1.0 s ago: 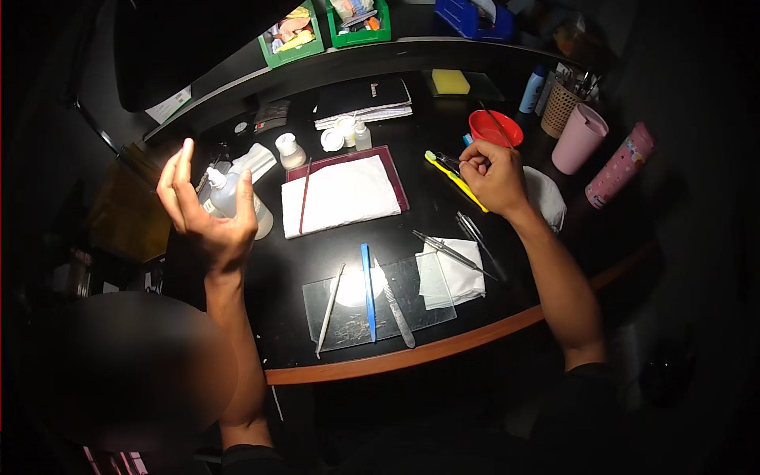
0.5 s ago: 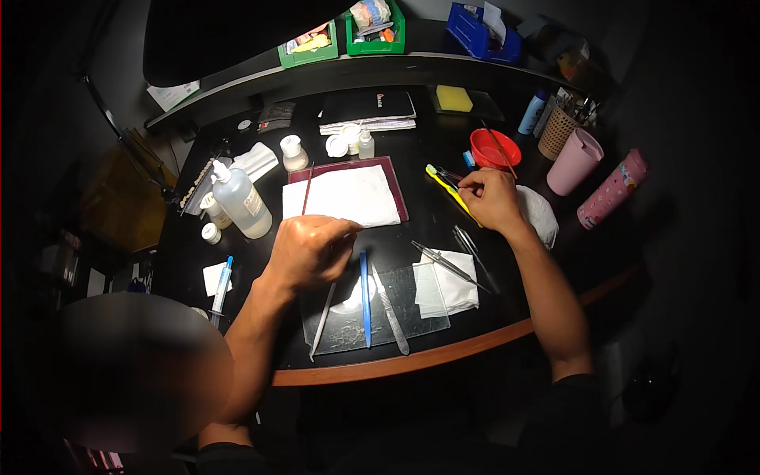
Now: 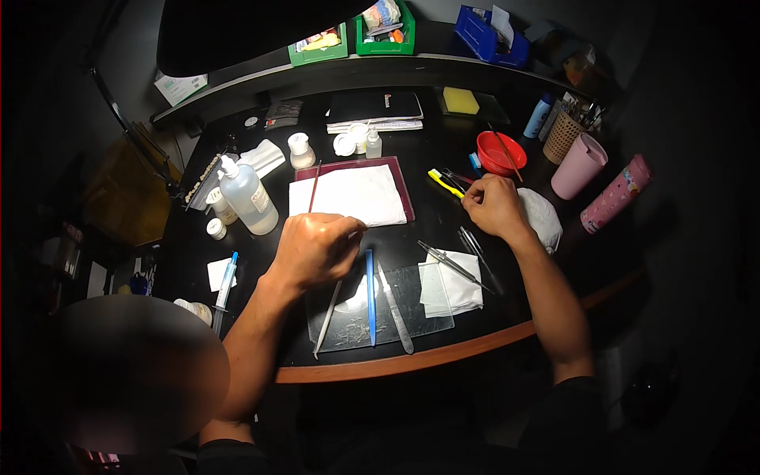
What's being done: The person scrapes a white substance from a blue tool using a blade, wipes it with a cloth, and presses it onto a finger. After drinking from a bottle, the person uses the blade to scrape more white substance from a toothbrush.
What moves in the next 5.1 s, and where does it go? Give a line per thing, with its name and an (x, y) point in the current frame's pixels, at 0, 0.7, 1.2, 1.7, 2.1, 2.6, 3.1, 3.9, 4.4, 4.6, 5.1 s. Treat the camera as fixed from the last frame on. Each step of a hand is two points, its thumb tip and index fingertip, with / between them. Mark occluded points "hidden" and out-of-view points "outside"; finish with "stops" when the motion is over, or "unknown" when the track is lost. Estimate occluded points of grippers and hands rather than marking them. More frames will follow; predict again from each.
yellow toothbrush: (458, 194) (413, 221) (414, 229) (413, 205) (364, 216) (346, 207) (349, 218) (364, 235) (365, 248) stops
metal scalpel: (395, 308) (395, 308) (395, 308) (395, 308) (395, 308) (397, 315) (410, 318) (452, 234) (444, 239) (444, 238) (438, 240)
left hand: (353, 239)/(359, 230) (371, 233)/(371, 214) (368, 229)/(369, 220) (360, 225)/(360, 218) (353, 200)/(367, 197) (351, 204)/(358, 213) (361, 213)/(362, 219) (370, 233)/(365, 233) (374, 241)/(369, 240) stops
right hand: (465, 198)/(469, 194) (429, 228)/(429, 228) (420, 232)/(418, 227) (431, 205)/(424, 207) (409, 240)/(401, 231) (410, 309)/(401, 301) (427, 313)/(413, 309) (436, 236)/(440, 225) (426, 238)/(428, 229) (425, 238)/(427, 229) (421, 241)/(422, 232)

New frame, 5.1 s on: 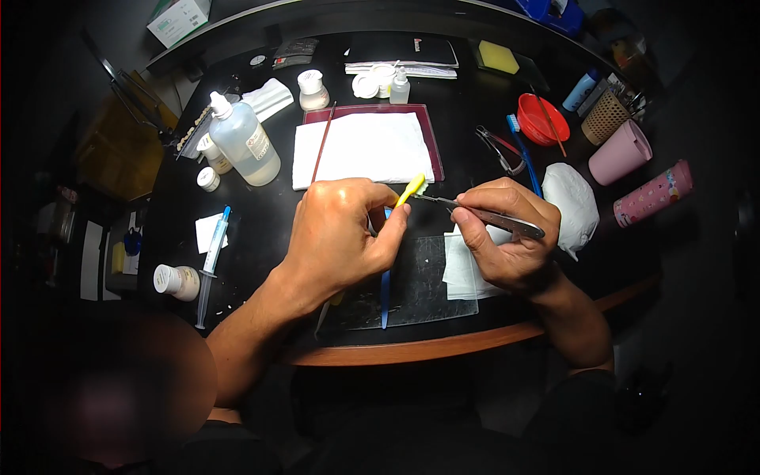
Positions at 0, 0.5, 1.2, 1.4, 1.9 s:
metal scalpel: (481, 214) (499, 220) stops
right hand: (460, 212)/(463, 201) (479, 213)/(483, 207) (471, 211)/(474, 205) stops

